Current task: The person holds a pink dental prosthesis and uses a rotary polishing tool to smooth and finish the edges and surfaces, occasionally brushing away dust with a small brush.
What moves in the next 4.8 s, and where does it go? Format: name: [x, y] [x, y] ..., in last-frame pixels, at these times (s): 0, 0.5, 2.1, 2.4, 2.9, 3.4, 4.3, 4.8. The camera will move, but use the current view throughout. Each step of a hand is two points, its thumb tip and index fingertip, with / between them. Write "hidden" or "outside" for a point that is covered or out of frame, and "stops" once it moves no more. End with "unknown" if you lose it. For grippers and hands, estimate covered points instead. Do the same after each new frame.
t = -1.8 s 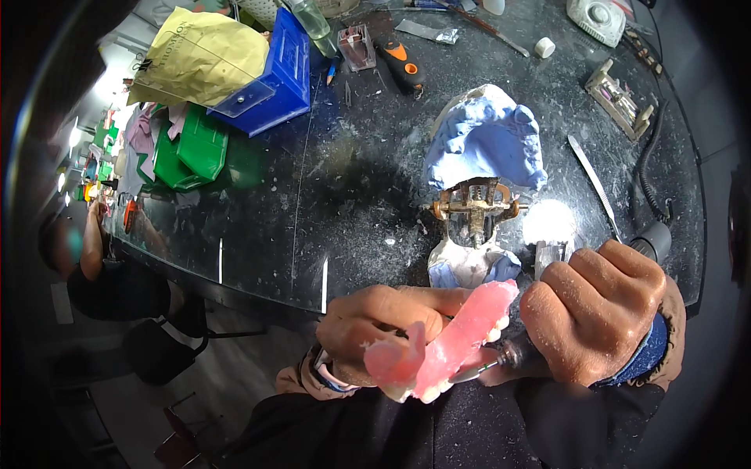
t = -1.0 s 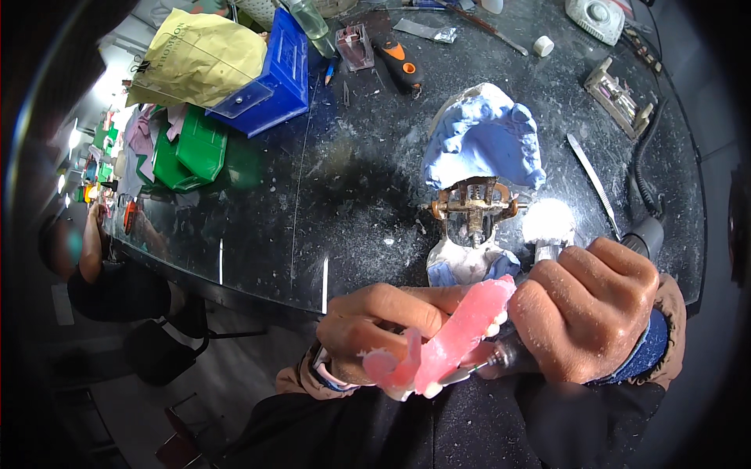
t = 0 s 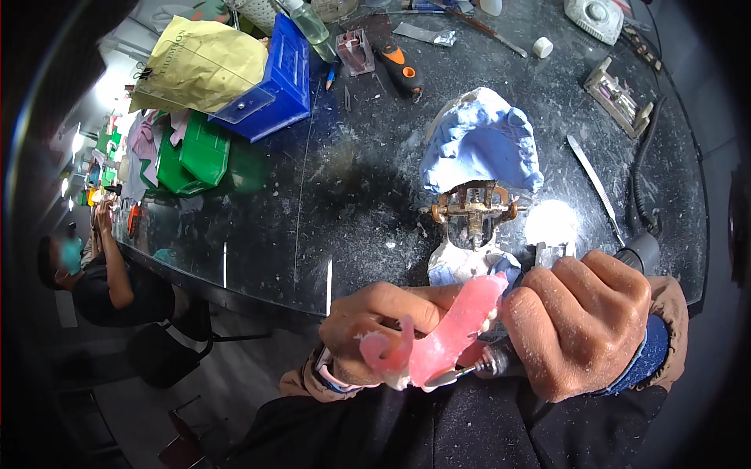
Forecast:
pink denture: [437, 339] [451, 317] [483, 326] [460, 310] [441, 313] [444, 327] [465, 338] [461, 342]
corded rotary handpiece: [554, 325] [550, 298] [544, 309] [572, 294] [564, 304] [557, 304] [562, 304] [563, 302]
left hand: [433, 381]/[411, 344] [422, 373]/[423, 326] [457, 372]/[461, 334] [433, 374]/[445, 327] [439, 350]/[419, 332] [420, 368]/[421, 350] [446, 365]/[446, 350] [434, 385]/[448, 350]
right hand: [520, 337]/[540, 308] [487, 393]/[545, 292] [498, 399]/[491, 320] [495, 382]/[538, 298] [469, 338]/[541, 303] [469, 339]/[535, 299] [477, 339]/[532, 295] [485, 340]/[540, 295]

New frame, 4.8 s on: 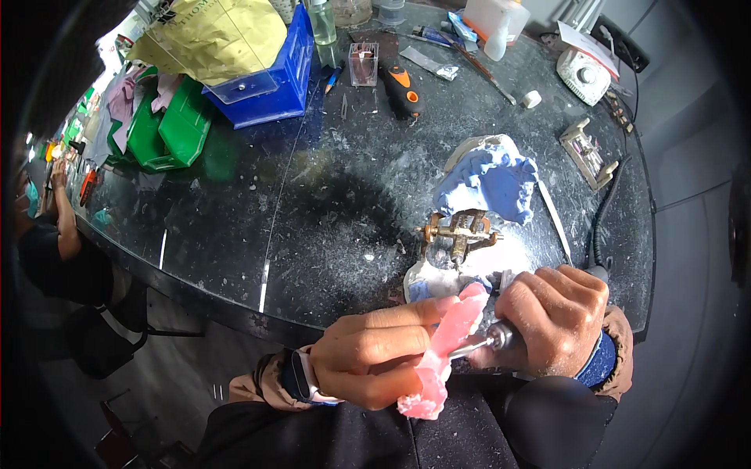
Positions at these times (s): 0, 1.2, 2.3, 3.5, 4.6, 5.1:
pink denture: [441, 349] [435, 359] [454, 338] [328, 285] [447, 370] [461, 369]
corded rotary handpiece: [533, 317] [558, 327] [570, 325] [613, 163] [616, 173] [616, 173]
metal scalpel: [555, 222] [555, 222] [555, 222] [555, 222] [649, 346] [510, 407]
left hand: [416, 390]/[429, 357] [438, 360]/[426, 327] [433, 348]/[399, 319] [305, 326]/[310, 298] [387, 400]/[409, 380] [426, 407]/[418, 398]
right hand: [460, 349]/[512, 310] [481, 361]/[475, 325] [487, 350]/[482, 309] [558, 129]/[606, 102] [636, 337]/[642, 325] [482, 420]/[521, 405]

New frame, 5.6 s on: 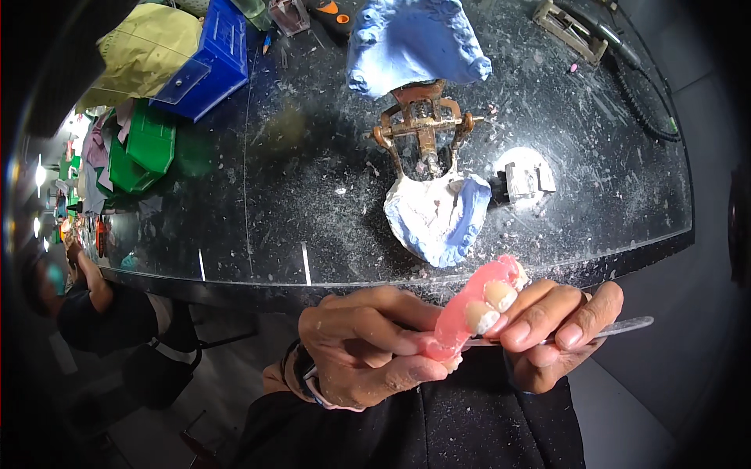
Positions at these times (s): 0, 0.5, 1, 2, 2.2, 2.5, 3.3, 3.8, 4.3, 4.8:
pink denture: [472, 308] [477, 304] [473, 303] [440, 283] [398, 290] [403, 332] [411, 337] [435, 301] stops
metal scalpel: [563, 335] [542, 298] [519, 295] [541, 370] [531, 393] [499, 387] [504, 366] [528, 319] [535, 373] [518, 376]
left hand: [432, 364]/[414, 349] [443, 359]/[422, 352] [430, 346]/[418, 337] [404, 342]/[414, 272] [432, 382]/[423, 296] [424, 364]/[450, 320] [420, 390]/[444, 337] [438, 365]/[424, 317] [440, 370]/[458, 310] [433, 362]/[468, 301]
right hand: [512, 356]/[574, 325] [528, 303]/[551, 276] [504, 294]/[504, 281] [491, 391]/[533, 381] [474, 399]/[508, 388] [450, 373]/[485, 374] [467, 383]/[499, 372] [505, 361]/[542, 319] [486, 388]/[536, 374] [518, 374]/[504, 365]

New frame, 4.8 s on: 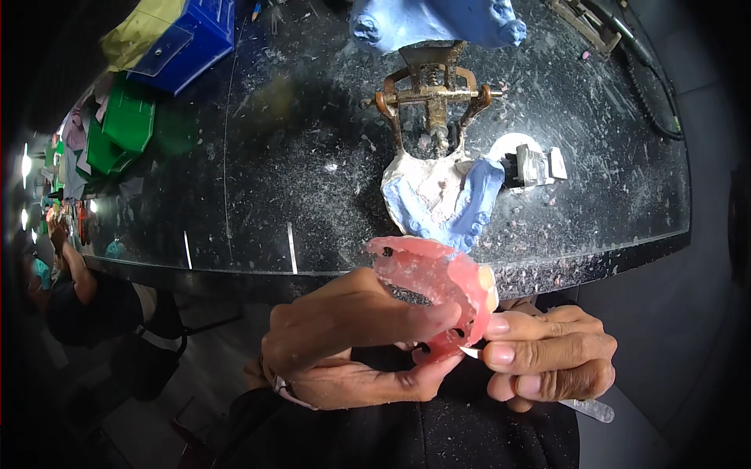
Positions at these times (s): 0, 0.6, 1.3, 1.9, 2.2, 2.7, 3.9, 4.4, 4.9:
pink denture: [444, 295] [469, 311] [488, 337] [463, 311] [454, 308] [453, 314] [447, 314] [460, 331] [461, 325]
metal scalpel: [540, 388] [560, 336] [535, 395] [565, 416] [583, 408] [575, 409] [566, 389] [595, 308] [630, 295]
left hand: [433, 363]/[485, 301] [466, 370]/[465, 339] [422, 389]/[457, 251] [408, 378]/[437, 242] [420, 393]/[372, 217] [421, 378]/[382, 224] [402, 354]/[443, 256] [419, 345]/[468, 271] [431, 336]/[459, 261]
right hand: [529, 379]/[518, 371] [544, 372]/[574, 326] [503, 382]/[504, 384] [482, 406]/[532, 400] [489, 395]/[541, 387] [489, 387]/[534, 389] [493, 355]/[535, 371] [515, 324]/[531, 353] [563, 292]/[586, 268]

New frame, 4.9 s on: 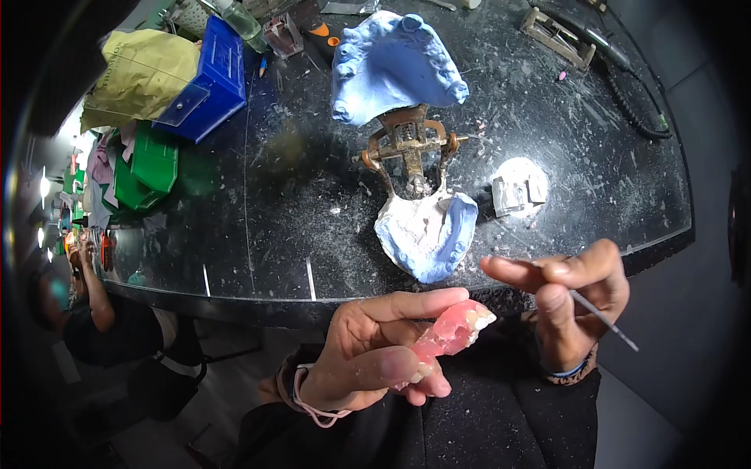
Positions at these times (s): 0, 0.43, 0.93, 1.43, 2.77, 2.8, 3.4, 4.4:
pink denture: [446, 338] [450, 343] [427, 346] [428, 337] [371, 295] [371, 297] [364, 291] [359, 283]
corded rotary handpiece: [597, 41] [597, 41] [597, 41] [597, 41] [558, 237] [555, 243] [549, 242] [545, 248]
metal scalpel: [583, 301] [545, 338] [575, 290] [533, 145] stops
left hand: [411, 343]/[449, 285] [393, 370]/[452, 304] [453, 347]/[438, 294] [447, 326]/[430, 268] [402, 334]/[378, 291] [402, 335]/[376, 295] [405, 328]/[371, 281] [403, 313]/[367, 276]
right hand: [531, 305]/[551, 282] [486, 355]/[517, 326] [520, 297]/[556, 261] [585, 76]/[580, 56] [459, 351]/[519, 231] [455, 354]/[519, 239] [467, 355]/[537, 240] [460, 344]/[540, 242]

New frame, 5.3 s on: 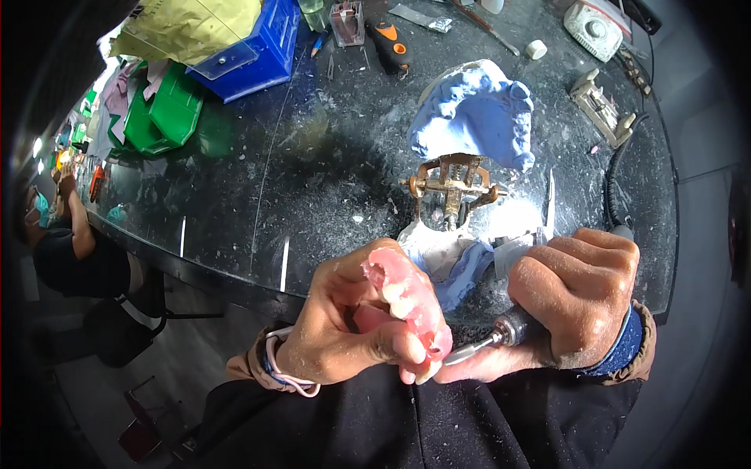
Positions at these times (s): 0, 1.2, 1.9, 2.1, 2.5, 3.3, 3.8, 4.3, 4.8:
pink denture: [404, 311] [427, 344] [420, 345] [419, 346] [419, 344] [419, 343] [416, 328] [418, 321] [418, 316]
corded rotary handpiece: [544, 305] [580, 332] [554, 296] [552, 291] [547, 293] [547, 293] [553, 287] stops
left hand: [422, 350]/[397, 308] [425, 371]/[423, 329] [413, 355]/[420, 331] [408, 354]/[416, 337] [409, 356]/[416, 333] [411, 350]/[414, 332] [418, 338]/[422, 314] [423, 328]/[426, 307] [430, 329]/[423, 304]
right hand: [445, 382]/[548, 311] [468, 388]/[522, 308] [454, 372]/[533, 298] [457, 376]/[536, 296] [453, 377]/[533, 298] [455, 373]/[533, 297] [450, 350]/[543, 290] [505, 300]/[539, 277] [523, 284]/[542, 281]

